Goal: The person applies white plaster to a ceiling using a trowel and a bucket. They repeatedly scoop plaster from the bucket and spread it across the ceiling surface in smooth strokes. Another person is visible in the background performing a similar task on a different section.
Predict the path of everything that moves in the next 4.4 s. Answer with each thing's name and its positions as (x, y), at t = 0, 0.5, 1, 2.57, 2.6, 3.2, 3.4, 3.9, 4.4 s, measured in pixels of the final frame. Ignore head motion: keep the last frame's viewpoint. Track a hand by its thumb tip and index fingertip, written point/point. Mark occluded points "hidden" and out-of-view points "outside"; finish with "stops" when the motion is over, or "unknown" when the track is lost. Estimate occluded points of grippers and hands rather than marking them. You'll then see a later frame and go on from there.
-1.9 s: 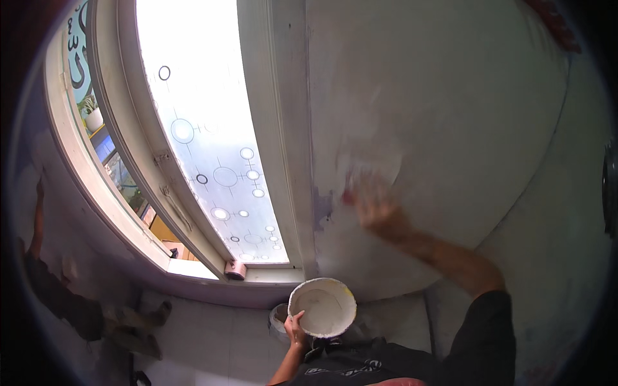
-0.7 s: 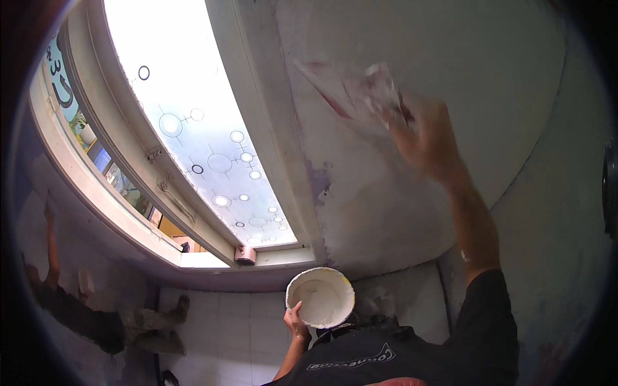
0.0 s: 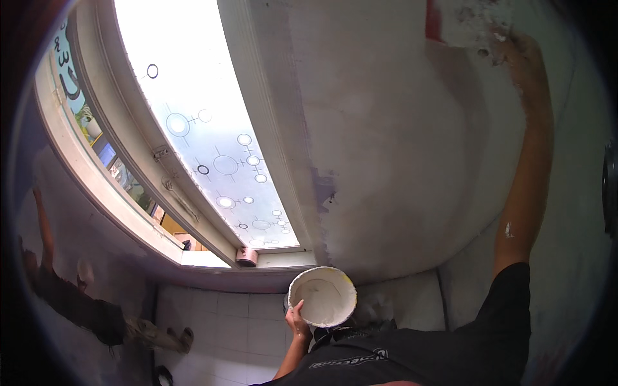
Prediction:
white plaster bucket: (323, 297) (328, 294) (321, 295) (358, 271) (361, 269) (382, 263) (382, 264) (375, 268) (349, 277)
plaster-covered red trowel: (467, 23) (363, 124) (456, 48) (391, 254) (395, 255) (395, 286) (400, 258) (379, 273) (390, 257)
left hand: (299, 303)/(301, 299) (305, 298)/(307, 295) (298, 301)/(300, 297) (327, 279)/(334, 271) (330, 276)/(338, 268) (349, 262)/(355, 252) (349, 265)/(354, 255) (346, 269)/(347, 262) (318, 276)/(326, 271)
right hand: (487, 23)/(480, 22) (364, 153)/(357, 141) (465, 67)/(467, 43) (412, 269)/(410, 258) (414, 271)/(411, 259) (410, 294)/(399, 285) (415, 275)/(410, 261) (387, 286)/(386, 279) (405, 268)/(399, 255)

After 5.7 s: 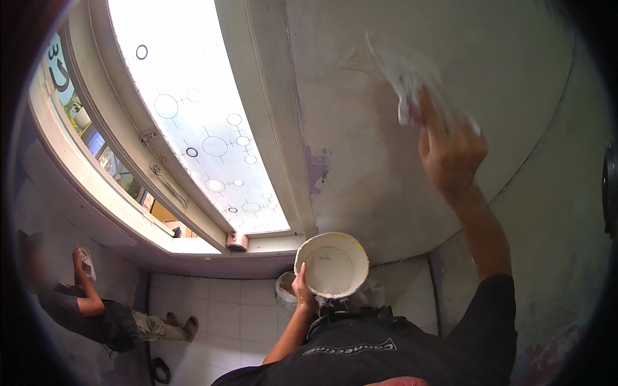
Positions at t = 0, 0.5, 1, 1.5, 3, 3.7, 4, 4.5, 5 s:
white plaster bucket: (331, 265) (331, 267) (328, 266) (317, 268) (325, 266) stops
plaster-covered red trowel: (410, 82) (433, 114) (436, 15) (386, 121) (420, 80) (359, 150) (298, 34) (363, 89) (322, 175)
left hand: (303, 267)/(310, 263) (302, 269)/(310, 265) (299, 271)/(307, 264) (289, 276)/(297, 269) (296, 272)/(303, 265) (298, 274)/(303, 267) stops
right hand: (432, 119)/(422, 87) (418, 136)/(427, 121) (430, 28)/(438, 12) (392, 143)/(380, 117) (433, 111)/(431, 84) (382, 176)/(371, 154) (318, 66)/(303, 44) (384, 112)/(369, 79) (337, 194)/(326, 178)

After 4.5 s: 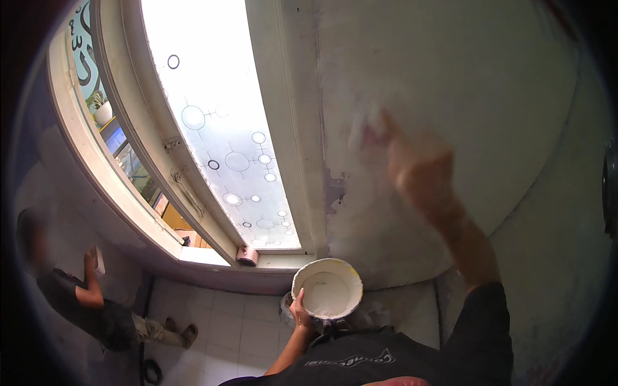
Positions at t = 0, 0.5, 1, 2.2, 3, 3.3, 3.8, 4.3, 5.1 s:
white plaster bucket: (327, 289) (330, 289) (328, 289) (333, 289) (323, 290) (328, 290) (330, 293) (338, 284) (371, 267)
plaster-covered red trowel: (377, 121) (333, 197) (394, 156) (509, 156) (512, 96) (357, 193) (488, 71) (375, 258) (365, 277)
left hand: (300, 291)/(308, 287) (304, 292)/(309, 287) (301, 293)/(307, 287) (307, 290)/(313, 286) (297, 292)/(304, 289) (301, 291)/(307, 288) (303, 293)/(309, 288) (310, 285)/(316, 279) (348, 273)/(343, 259)
right hand: (393, 143)/(383, 112) (346, 216)/(337, 200) (393, 175)/(391, 159) (501, 163)/(513, 157) (508, 108)/(518, 98) (364, 218)/(358, 200) (481, 96)/(488, 82) (383, 274)/(382, 258) (371, 290)/(372, 285)

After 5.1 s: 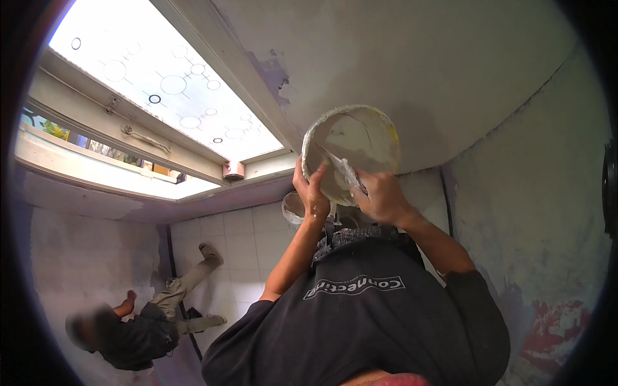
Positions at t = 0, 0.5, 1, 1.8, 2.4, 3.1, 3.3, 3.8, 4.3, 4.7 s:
white plaster bucket: (350, 154) (329, 165) (316, 177) (316, 182) (313, 186) (313, 191) (313, 190) (315, 191) (310, 196) (307, 193)
plaster-covered red trowel: (343, 169) (367, 147) (315, 61) (409, 47) (347, 133) (347, 100) (346, 111) (331, 104) outside (346, 130)
left hand: (321, 167)/(316, 150) (293, 173)/(300, 163) (281, 187)/(289, 177) (283, 191)/(291, 183) (281, 197)/(291, 189) (281, 202)/(291, 192) (281, 200)/(292, 191) (283, 201)/(293, 192) (278, 207)/(289, 196) (276, 205)/(286, 195)
right hand: (352, 184)/(355, 177) (386, 154)/(378, 144) (331, 81)/(323, 69) (410, 72)/(412, 52) (356, 146)/(346, 134) (354, 120)/(345, 106) (359, 126)/(346, 108) (338, 122)/(326, 109) (406, 35)/(405, 9) (353, 146)/(349, 133)

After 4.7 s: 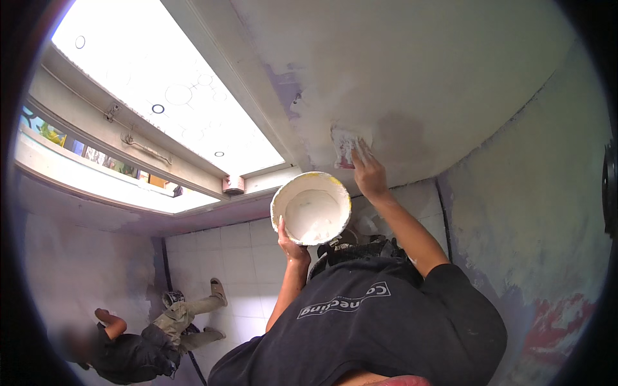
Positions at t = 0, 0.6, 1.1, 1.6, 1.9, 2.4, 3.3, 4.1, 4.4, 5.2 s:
white plaster bucket: (311, 208) (314, 208) (314, 208) (315, 205) (326, 201) (339, 189) (326, 187) (337, 190) (344, 187) (345, 194)
plaster-covered red trowel: (350, 146) (397, 36) (464, 71) (353, 161) (359, 158) (336, 187) (386, 133) hidden hidden hidden
left hand: (280, 221)/(289, 210) (285, 221)/(294, 211) (285, 219)/(294, 210) (286, 219)/(295, 209) (293, 209)/(302, 200) (306, 193)/(316, 189) (295, 193)/(301, 189) (306, 197)/(317, 192) (311, 192)/(321, 188) (313, 200)/(323, 196)
right hand: (356, 162)/(353, 148) (390, 67)/(392, 42) (460, 83)/(470, 73) (367, 172)/(357, 162) (381, 178)/(375, 160) (354, 202)/(345, 190) (404, 143)/(398, 132) unknown

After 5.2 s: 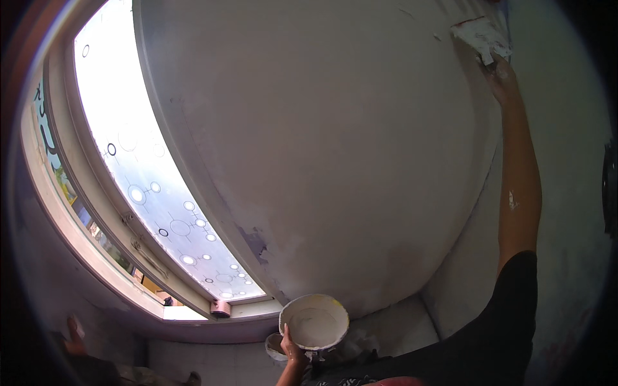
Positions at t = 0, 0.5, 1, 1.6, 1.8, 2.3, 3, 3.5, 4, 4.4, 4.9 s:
white plaster bucket: (314, 322) (312, 325) (309, 322) (301, 322) (302, 322) (304, 323) (303, 329) (308, 328) (300, 327) (291, 327) (289, 323)
plaster-covered red trowel: (481, 39) (445, 37) (393, 70) (329, 93) outside (293, 99) (281, 142) (489, 29) (266, 151) outside outside
left hand: (285, 327)/(295, 324) (282, 330)/(292, 326) (279, 326)/(290, 322) (280, 334)/(283, 328) (282, 338)/(283, 333) (283, 337)/(285, 334) (282, 343)/(283, 338) (287, 341)/(291, 342) (280, 340)/(285, 341) (274, 340)/(276, 341) (270, 335)/(273, 335)
right hand: (491, 55)/(489, 53) (445, 51)/(451, 46) (393, 87)/(401, 60) (338, 123)/(339, 95) (438, 8)/(445, 4) (312, 121)/(307, 103) (283, 167)/(274, 146) (473, 45)/(479, 42) (286, 173)/(274, 154) (318, 4)/outside outside

